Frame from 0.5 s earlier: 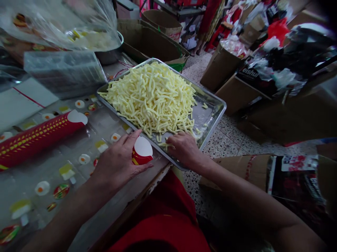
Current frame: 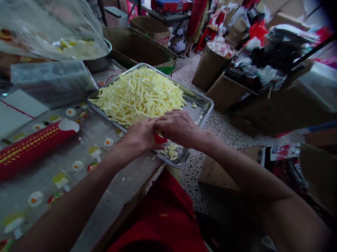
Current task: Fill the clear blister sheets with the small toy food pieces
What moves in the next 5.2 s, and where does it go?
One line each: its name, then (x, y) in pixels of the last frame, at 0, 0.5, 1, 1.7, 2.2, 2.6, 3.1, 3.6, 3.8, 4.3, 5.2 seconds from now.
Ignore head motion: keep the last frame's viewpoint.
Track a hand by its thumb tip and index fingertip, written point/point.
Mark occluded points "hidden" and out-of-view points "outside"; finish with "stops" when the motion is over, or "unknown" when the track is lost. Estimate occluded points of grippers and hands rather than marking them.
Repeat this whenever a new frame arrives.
red paper fry cup: (160, 137) (168, 118) (154, 125) (149, 131) (145, 133) (146, 134) (158, 138) (154, 141) (156, 140) (141, 139) (156, 138)
small bunch of yellow toy fries: hidden hidden hidden hidden hidden (170, 135) (161, 130) (158, 136) (154, 141) (139, 139) (153, 138)
left hand: (164, 144)/(162, 123) (176, 123)/(171, 100) (165, 137)/(152, 111) (157, 140)/(148, 118) (153, 142)/(144, 119) (153, 143)/(146, 120) (161, 145)/(156, 126) (161, 145)/(158, 127) (164, 149)/(157, 125) (154, 149)/(142, 124) (164, 148)/(158, 123)
right hand: (166, 129)/(163, 131) (171, 113)/(165, 107) (176, 130)/(174, 129) (179, 136)/(175, 133) (181, 136)/(181, 135) (171, 135)/(172, 135) (163, 134)/(167, 135) (158, 144)/(162, 141) (177, 134)/(178, 129) (182, 129)/(177, 126) (183, 135)/(174, 135)

